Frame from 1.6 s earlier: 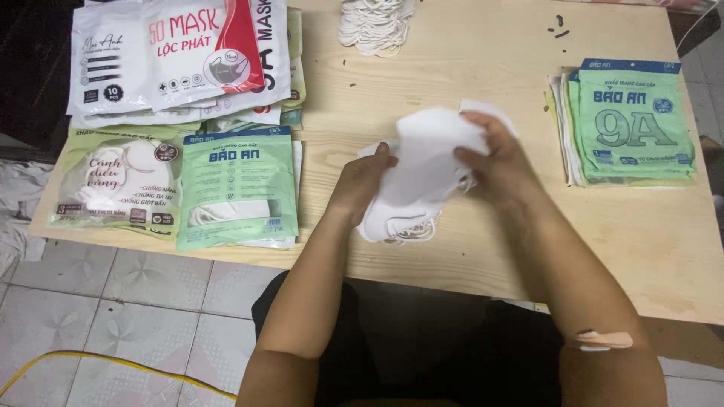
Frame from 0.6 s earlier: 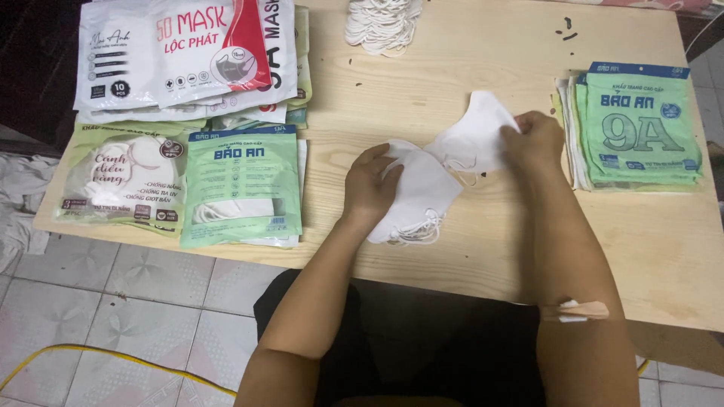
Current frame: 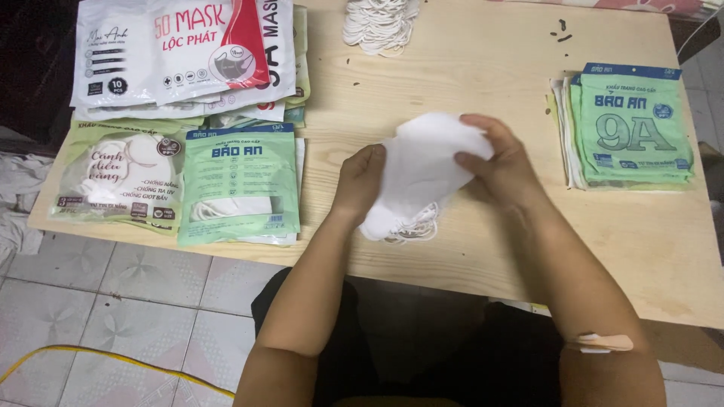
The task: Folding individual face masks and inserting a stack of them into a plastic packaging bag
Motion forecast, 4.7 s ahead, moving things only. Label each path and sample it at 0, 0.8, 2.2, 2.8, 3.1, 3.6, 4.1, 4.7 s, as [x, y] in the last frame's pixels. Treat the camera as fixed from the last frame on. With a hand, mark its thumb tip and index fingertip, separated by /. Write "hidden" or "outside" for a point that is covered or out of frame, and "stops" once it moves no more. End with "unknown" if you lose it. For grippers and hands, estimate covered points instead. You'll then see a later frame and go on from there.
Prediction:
stack of folded white masks: [398, 190] [411, 178] [406, 184] [372, 147] [391, 166] [396, 168] [387, 166] [385, 169]
pile of white masks with ear loops: [403, 225] [403, 225] [403, 225] [431, 168] [458, 119] [455, 123] [449, 121] [449, 121]
white face mask: hidden [471, 141] [411, 175] hidden hidden hidden hidden hidden
white face mask: hidden hidden hidden hidden hidden [458, 119] [462, 124] [435, 167]
left hand: [377, 151]/[394, 155] [390, 155]/[400, 155] [388, 151]/[398, 149] [329, 130]/[338, 122] [359, 142]/[370, 135] [366, 145]/[376, 138] [361, 141]/[370, 137] [366, 144]/[376, 137]
right hand: [462, 159]/[472, 118] [489, 150]/[510, 131] [438, 168]/[441, 143] [392, 216]/[386, 193] [428, 171]/[424, 138] [458, 132]/[491, 101] [483, 104]/[495, 92] [473, 133]/[486, 116]

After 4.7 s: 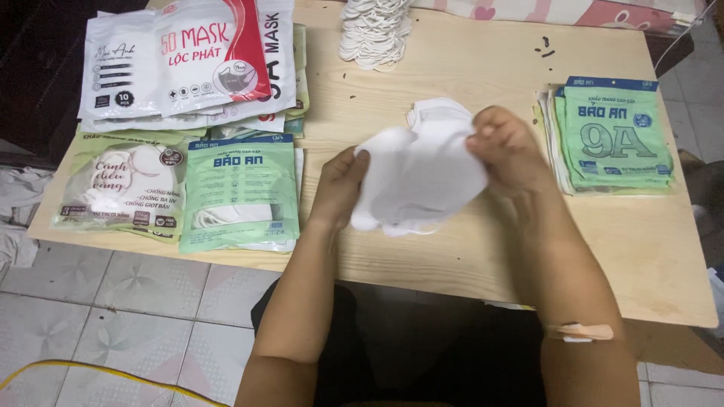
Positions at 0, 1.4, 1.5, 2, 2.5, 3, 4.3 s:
stack of folded white masks: [382, 179] [400, 197] [400, 197] [392, 181] [389, 180] [372, 169] [368, 140]
white face mask: [430, 175] [413, 189] [411, 188] hidden hidden hidden hidden
white face mask: hidden hidden hidden [452, 135] [453, 135] [460, 134] [414, 175]
left hand: [364, 154]/[373, 148] [383, 169]/[392, 165] [387, 169]/[395, 163] [371, 161]/[377, 152] [368, 169]/[382, 160] [352, 163]/[365, 153] [353, 151]/[357, 149]
right hand: [466, 142]/[477, 126] [435, 163]/[433, 152] [432, 165]/[431, 154] [464, 145]/[488, 117] [469, 132]/[481, 121] [502, 120]/[519, 98] [435, 146]/[434, 138]

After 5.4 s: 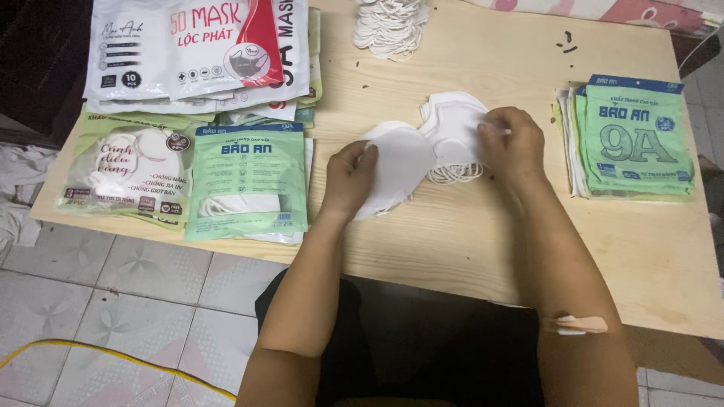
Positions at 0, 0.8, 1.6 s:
stack of folded white masks: [395, 166] [391, 172] [400, 181]
white face mask: [460, 128] [473, 118] [408, 175]
right hand: [485, 126]/[490, 115] [511, 103]/[516, 101] [426, 153]/[427, 152]

